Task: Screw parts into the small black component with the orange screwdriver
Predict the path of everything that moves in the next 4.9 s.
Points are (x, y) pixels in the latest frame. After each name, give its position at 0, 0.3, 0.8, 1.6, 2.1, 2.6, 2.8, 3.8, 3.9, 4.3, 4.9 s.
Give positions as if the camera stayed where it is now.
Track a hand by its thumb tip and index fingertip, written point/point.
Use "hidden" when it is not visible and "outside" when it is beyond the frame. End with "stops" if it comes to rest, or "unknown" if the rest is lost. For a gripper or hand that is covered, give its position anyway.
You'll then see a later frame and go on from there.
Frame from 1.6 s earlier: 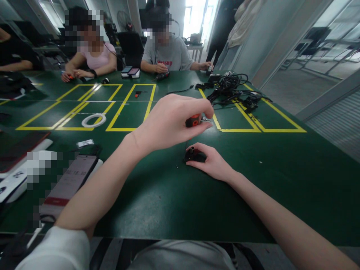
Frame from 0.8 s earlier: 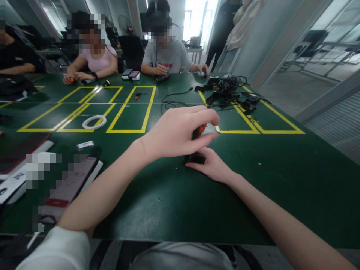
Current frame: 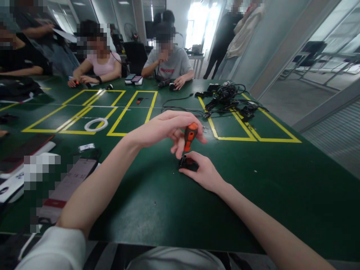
orange and black screwdriver: (189, 140) (189, 142) (183, 140) (185, 137) (186, 142) (186, 144) (186, 145) (187, 148) (186, 147) (186, 146) (186, 144)
left hand: (177, 123)/(178, 140) (184, 134)/(180, 134) (177, 129)/(158, 138) (171, 133)/(179, 134) (171, 136)/(181, 133) (168, 140)/(181, 136) (172, 141)/(180, 138) (171, 145)/(185, 141) (169, 143)/(186, 140) (171, 142)/(188, 136) (169, 141)/(191, 132)
right hand: (156, 172)/(158, 164) (161, 181)/(156, 168) (140, 236)/(130, 203) (162, 173)/(158, 165) (161, 171)/(158, 165) (158, 171)/(160, 167) (160, 170)/(162, 166) stops

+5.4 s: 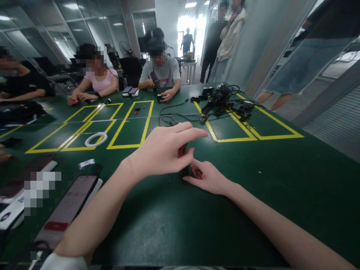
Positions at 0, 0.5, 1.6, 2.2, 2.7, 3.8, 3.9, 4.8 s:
left hand: (165, 151)/(182, 140) (163, 153)/(180, 144) (163, 152)/(186, 133) (165, 154)/(186, 135) (168, 153)/(183, 138) (163, 156)/(187, 136) stops

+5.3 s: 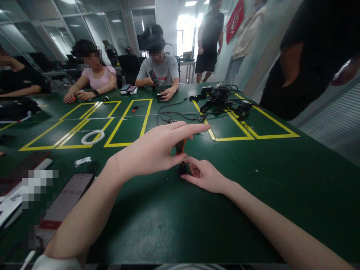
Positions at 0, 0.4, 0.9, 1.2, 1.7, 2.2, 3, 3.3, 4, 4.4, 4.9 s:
left hand: (159, 154)/(188, 131) (159, 153)/(187, 131) (158, 155)/(186, 137) (158, 155)/(186, 138) (160, 155)/(184, 141) (158, 153)/(184, 133) (160, 153)/(184, 135) (163, 154)/(177, 139) (153, 156)/(156, 155) (156, 156)/(154, 155) (163, 158)/(158, 152)

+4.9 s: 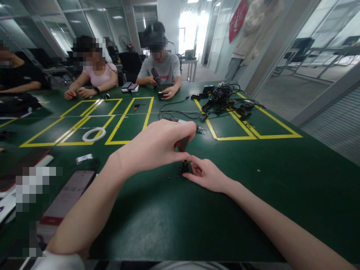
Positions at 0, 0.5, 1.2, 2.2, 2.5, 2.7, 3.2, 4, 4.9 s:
orange and black screwdriver: (182, 146) (183, 143) (182, 142) (185, 141) (181, 140) (182, 139) (179, 135) (184, 134) (183, 135)
left hand: (165, 157)/(161, 150) (167, 154)/(167, 142) (180, 146)/(164, 139) (168, 154)/(181, 132) (169, 149)/(167, 140) (163, 148)/(186, 129) (172, 143)/(177, 129) (171, 116)/(170, 136) (169, 121)/(170, 131)
right hand: (161, 178)/(162, 171) (161, 177)/(161, 169) (161, 176)/(161, 169) (162, 179)/(160, 170) (162, 179)/(161, 171) (161, 178)/(162, 172) (161, 172)/(161, 164) stops

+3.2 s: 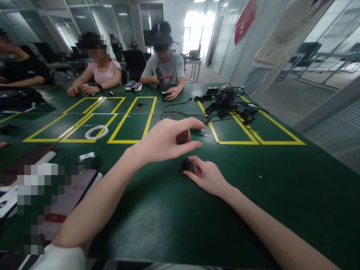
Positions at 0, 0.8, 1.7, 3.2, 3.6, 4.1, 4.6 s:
left hand: (175, 146)/(181, 133) (176, 120)/(174, 139) (174, 125)/(174, 135) (170, 123)/(177, 128) (173, 126)/(173, 134) (168, 121)/(175, 131) (170, 122)/(171, 133)

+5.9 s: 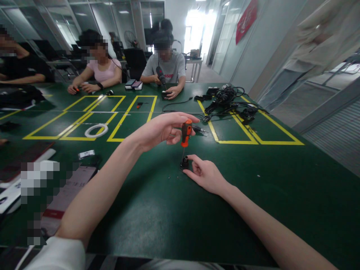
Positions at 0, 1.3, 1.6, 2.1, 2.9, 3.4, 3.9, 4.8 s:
left hand: (168, 123)/(176, 126) (170, 131)/(169, 131) (167, 120)/(167, 128) (169, 127)/(173, 128) (171, 130)/(166, 130) (170, 123)/(167, 132) (172, 125)/(173, 130) (175, 128)/(161, 132)

